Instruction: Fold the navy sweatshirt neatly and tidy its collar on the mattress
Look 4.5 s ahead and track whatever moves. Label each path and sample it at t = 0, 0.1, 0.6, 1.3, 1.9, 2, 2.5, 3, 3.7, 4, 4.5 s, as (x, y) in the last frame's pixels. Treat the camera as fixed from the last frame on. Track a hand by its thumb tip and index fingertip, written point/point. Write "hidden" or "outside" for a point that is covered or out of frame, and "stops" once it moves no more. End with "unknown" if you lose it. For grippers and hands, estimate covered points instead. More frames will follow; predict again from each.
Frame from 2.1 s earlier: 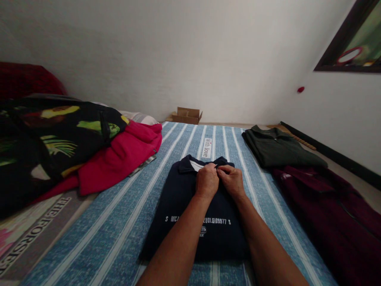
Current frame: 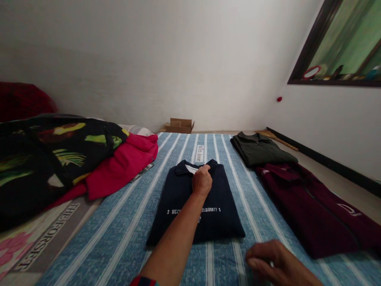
right hand: (248, 263)/(252, 283) (237, 221)/(239, 234) (219, 164)/(221, 164) (216, 170)/(219, 163) (216, 172)/(219, 162) (216, 173)/(218, 161) (216, 172)/(213, 161) (215, 172)/(210, 168) (216, 173)/(212, 171) (214, 177)/(206, 174) (213, 174)/(210, 178)

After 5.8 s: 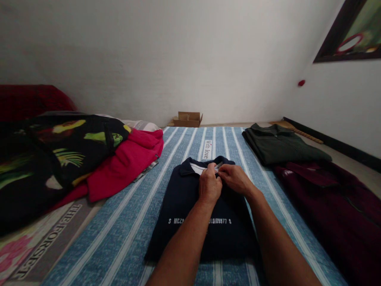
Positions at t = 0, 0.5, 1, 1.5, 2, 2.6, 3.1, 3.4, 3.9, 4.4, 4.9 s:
left hand: (217, 177)/(216, 165) (218, 176)/(219, 168) (218, 176)/(219, 168) (218, 176)/(219, 169) (218, 185)/(218, 177) (228, 210)/(219, 192) (225, 210)/(219, 196) (220, 210)/(218, 197) (202, 184)/(208, 170) (203, 184)/(210, 171) (204, 192)/(207, 187)
right hand: (221, 173)/(219, 178) (220, 173)/(218, 177) (220, 173)/(218, 177) (221, 174)/(218, 178) (220, 173)/(218, 176) (217, 173)/(218, 166) (219, 178)/(217, 180) stops

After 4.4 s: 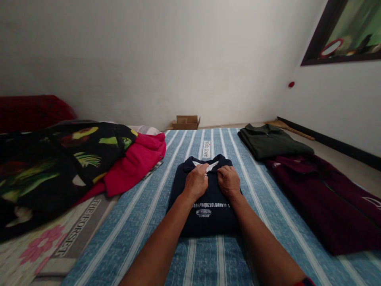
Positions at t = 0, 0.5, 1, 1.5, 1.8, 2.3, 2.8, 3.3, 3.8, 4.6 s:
left hand: (204, 177)/(209, 166) (205, 183)/(208, 179) (190, 193)/(193, 188) (185, 186)/(187, 184) (188, 184)/(189, 183) (186, 184)/(189, 179) (193, 181)/(194, 173) (193, 181)/(195, 171) (194, 181)/(196, 174) (193, 182)/(197, 175)
right hand: (219, 172)/(217, 175) (220, 172)/(217, 175) (220, 173)/(217, 176) (220, 174)/(217, 176) (220, 174)/(217, 175) (220, 174)/(216, 175) (219, 174)/(215, 176) (219, 173)/(215, 175) (219, 173)/(215, 175) (197, 168)/(200, 170)

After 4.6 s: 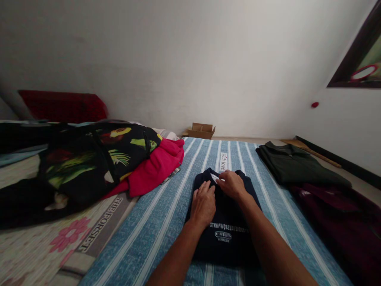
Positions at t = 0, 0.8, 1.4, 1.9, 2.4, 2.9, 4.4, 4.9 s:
navy zip-collar sweatshirt: (225, 216) (225, 215) (224, 215) (223, 217) (223, 217) (222, 216) (224, 208) (224, 208)
left hand: (213, 194)/(216, 187) (213, 182)/(218, 183) (214, 177)/(214, 183) (216, 179)/(219, 181) (216, 172)/(217, 176) (212, 175)/(217, 167) (221, 198)/(213, 185) unknown
right hand: (218, 180)/(219, 183) (217, 184)/(216, 187) (215, 184)/(216, 186) (217, 185)/(216, 187) (214, 184)/(214, 185) (218, 184)/(215, 184) (234, 199)/(233, 190) (246, 212)/(245, 204)

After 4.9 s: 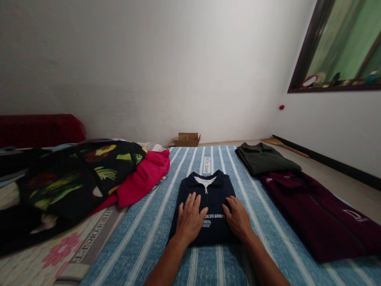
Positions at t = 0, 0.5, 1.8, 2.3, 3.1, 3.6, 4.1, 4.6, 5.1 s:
right hand: (225, 205)/(225, 198) (229, 203)/(230, 197) (234, 200)/(239, 194) (234, 200)/(238, 197) (235, 197)/(238, 192) (236, 197)/(237, 198) (237, 198)/(237, 202) stops

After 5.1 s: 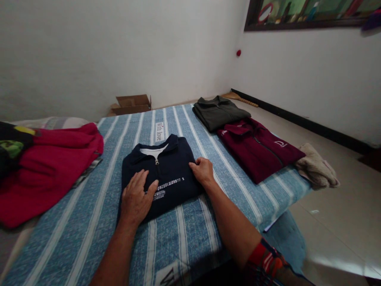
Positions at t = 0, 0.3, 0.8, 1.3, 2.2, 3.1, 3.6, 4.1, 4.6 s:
right hand: (191, 163)/(194, 168) (191, 163)/(194, 168) (191, 163)/(195, 167) (192, 164)/(197, 167) (195, 166)/(196, 166) (194, 198)/(191, 196) (193, 198)/(189, 197) (195, 194)/(193, 201) (229, 245)/(234, 251)

